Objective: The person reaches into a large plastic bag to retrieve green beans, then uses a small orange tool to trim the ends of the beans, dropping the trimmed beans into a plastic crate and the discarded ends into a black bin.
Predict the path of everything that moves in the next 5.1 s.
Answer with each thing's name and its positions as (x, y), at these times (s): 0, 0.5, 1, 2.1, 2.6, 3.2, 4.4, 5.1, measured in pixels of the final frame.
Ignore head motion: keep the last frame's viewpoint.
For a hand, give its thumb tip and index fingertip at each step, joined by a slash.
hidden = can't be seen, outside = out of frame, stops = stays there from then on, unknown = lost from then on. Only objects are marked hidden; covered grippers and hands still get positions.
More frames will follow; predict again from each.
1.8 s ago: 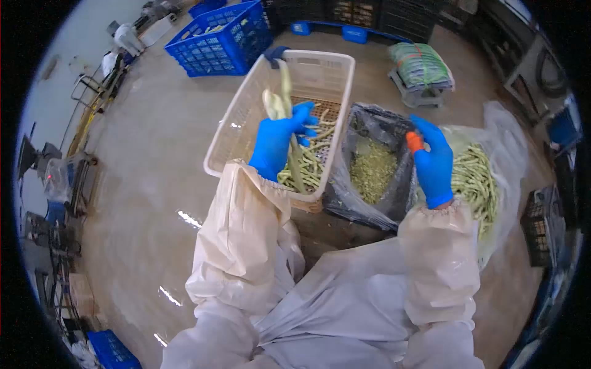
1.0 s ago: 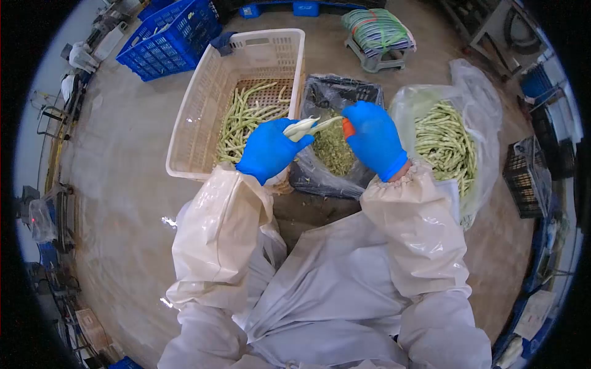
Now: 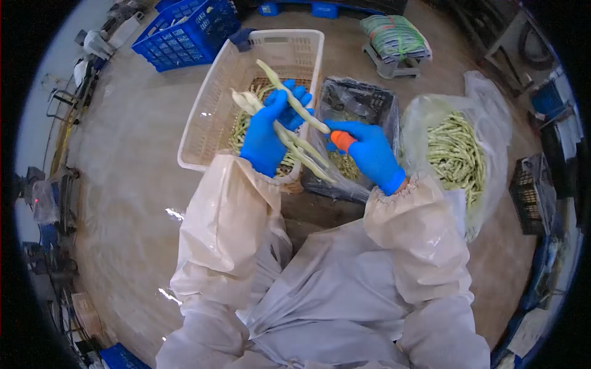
small orange trimming tool: (342, 140) (362, 130) (351, 145) (360, 129) (356, 136) (351, 144) (366, 127) (360, 129)
small bunch of green beans: (280, 131) (281, 113) (336, 138) (311, 111) (331, 134) (329, 135) (285, 123) (264, 113)
left hand: (278, 93)/(290, 83) (302, 103)/(301, 101) (335, 141)/(330, 134) (331, 117)/(328, 133) (346, 153)/(344, 159) (335, 148)/(322, 140) (282, 90)/(293, 88) (234, 89)/(243, 82)
right hand: (337, 138)/(331, 128) (359, 125)/(356, 119) (348, 142)/(346, 137) (355, 125)/(351, 112) (351, 134)/(344, 126) (350, 143)/(350, 138) (361, 122)/(355, 119) (355, 128)/(350, 113)

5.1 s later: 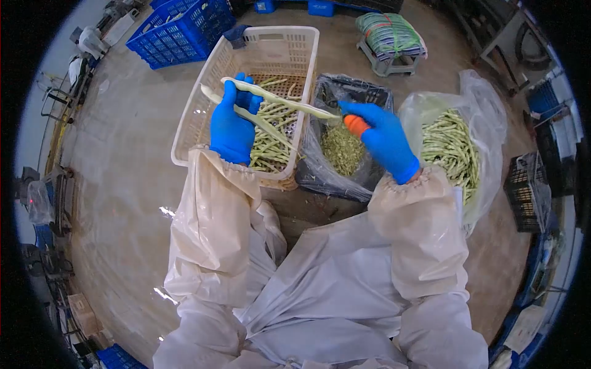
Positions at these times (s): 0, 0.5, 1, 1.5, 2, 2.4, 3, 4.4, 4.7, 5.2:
small orange trimming tool: (356, 125) (347, 136) (341, 146) (372, 115) (375, 111) (356, 126) (359, 121) (347, 133) (362, 120) (378, 117)
small bunch of green beans: (259, 109) (266, 96) (326, 131) (225, 103) (269, 81) (335, 117) (330, 111) (334, 125) (281, 110) hidden
left hand: (229, 84)/(238, 77) (234, 85)/(235, 81) (329, 137)/(330, 127) (222, 76)/(230, 70) (273, 77)/(282, 77) (330, 123)/(334, 112) (330, 118)/(332, 108) (334, 128)/(330, 121) (249, 73)/(257, 65) (217, 75)/(216, 64)
right hand: (351, 124)/(346, 109) (347, 135)/(346, 131) (341, 143)/(344, 140) (366, 109)/(362, 103) (371, 108)/(370, 90) (353, 123)/(347, 107) (352, 117)/(342, 114) (344, 130)/(337, 125) (358, 116)/(350, 111) (375, 115)/(378, 100)

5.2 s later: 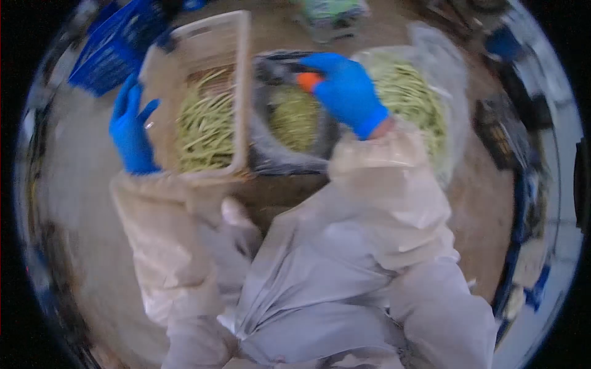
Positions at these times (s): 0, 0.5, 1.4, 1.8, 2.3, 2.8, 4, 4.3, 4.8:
small orange trimming tool: (308, 82) (427, 133) hidden hidden (446, 130) (461, 107) (262, 112) (285, 78) (323, 58)
large bunch of green beans: hidden hidden hidden (416, 137) (439, 121) (471, 104) (268, 125) (269, 123) (228, 117)
curved pale green bean: hidden hidden hidden hidden (453, 129) (487, 100) (295, 37) (323, 37) (335, 47)
left hand: (136, 90)/(135, 79) (179, 81)/(181, 72) (238, 75)/(237, 72) (234, 75)/(234, 73) (233, 79)/(236, 77) (226, 81)/(228, 78) (294, 145)/(293, 124) (293, 137)/(291, 131) (249, 112)/(256, 101)
right hand: (304, 80)/(305, 64) (426, 131)/(429, 123) (418, 144)/(417, 141) (420, 143)/(419, 141) (446, 120)/(445, 116) (458, 105)/(462, 103) (252, 110)/(252, 110) (281, 70)/(275, 76) (317, 52)/(305, 54)

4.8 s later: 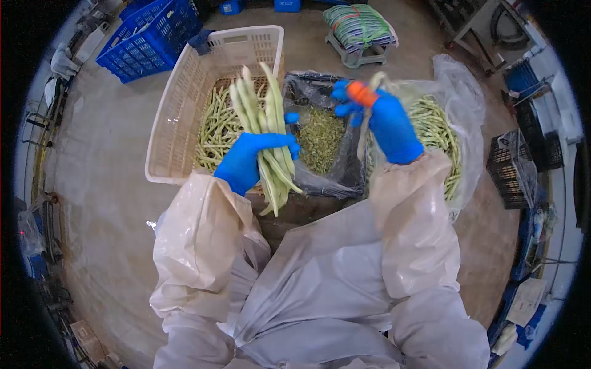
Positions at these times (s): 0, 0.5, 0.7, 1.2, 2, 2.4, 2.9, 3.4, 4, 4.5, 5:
small orange trimming tool: (361, 94) (296, 159) (344, 106) (326, 121) (326, 122) (320, 133) (319, 132) (327, 116) (335, 114) (331, 120) (317, 120)
large bunch of green beans: (266, 137) (258, 117) (218, 123) (211, 117) (273, 107) (286, 117) (242, 117) (200, 115) (246, 112) (246, 97) (261, 99)
curved pale green bean: (374, 85) (296, 119) (254, 117) (276, 102) (296, 119) (300, 127) (273, 114) (244, 100) (300, 101) (307, 113) (287, 124)
left hand: (287, 136)/(294, 125) (289, 131)/(280, 117) (238, 105)/(237, 102) (232, 103)/(227, 99) (284, 136)/(276, 114) (286, 142)/(277, 118) (269, 117)/(264, 106) (215, 98)/(214, 88) (285, 129)/(279, 108) (277, 123)/(267, 107) (279, 123)/(273, 110)
right hand: (357, 88)/(345, 87) (295, 155)/(291, 141) (331, 111)/(327, 105) (320, 119)/(310, 127) (322, 117)/(315, 102) (318, 130)/(315, 122) (314, 130)/(310, 126) (321, 112)/(318, 108) (333, 111)/(326, 107) (327, 115)/(325, 108) (310, 118)/(303, 106)

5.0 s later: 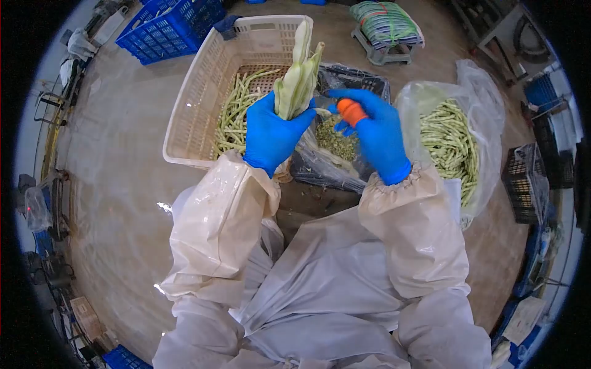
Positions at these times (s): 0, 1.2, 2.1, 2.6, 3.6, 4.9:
small orange trimming tool: (351, 112) (362, 112) (389, 96) (358, 109) (344, 117) (348, 120)
large bunch of green beans: (295, 85) (249, 75) (241, 100) (306, 131) (298, 92) (244, 109)
curved pale green bean: (320, 113) (308, 101) hidden hidden hidden hidden
left hand: (313, 110)/(307, 98) (270, 83)/(259, 76) (258, 85)/(266, 84) (330, 138)/(335, 129) (307, 116)/(299, 102) (235, 79)/(246, 70)
right hand: (345, 109)/(338, 96) (355, 106)/(348, 108) (383, 93)/(383, 79) (355, 103)/(346, 109) (340, 115)/(336, 96) (340, 118)/(328, 113)

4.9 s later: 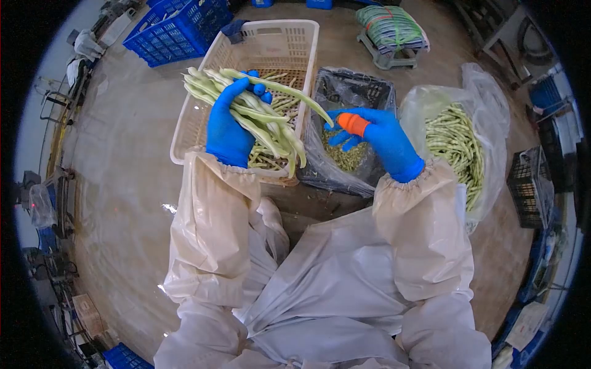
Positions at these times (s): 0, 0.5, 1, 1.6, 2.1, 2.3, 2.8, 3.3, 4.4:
small orange trimming tool: (353, 124) (395, 99) (376, 113) (363, 110) (369, 111) (370, 106) (339, 136) (339, 137) (364, 120)
large bunch of green beans: (251, 113) (286, 132) (250, 120) (314, 119) (314, 137) (294, 128) (266, 115) (256, 113) (311, 97)
left hand: (242, 83)/(253, 74) (283, 101)/(294, 96) (228, 85)/(240, 83) (338, 139)/(333, 130) (339, 138)/(340, 137) (310, 107)/(317, 107) (266, 90)/(269, 87) (271, 95)/(278, 110) (332, 121)/(325, 107)
right hand: (345, 122)/(333, 117) (390, 93)/(378, 89) (373, 109)/(371, 99) (354, 107)/(351, 97) (366, 104)/(357, 91) (366, 102)/(357, 92) (330, 132)/(320, 129) (332, 135)/(330, 123) (353, 111)/(346, 110)

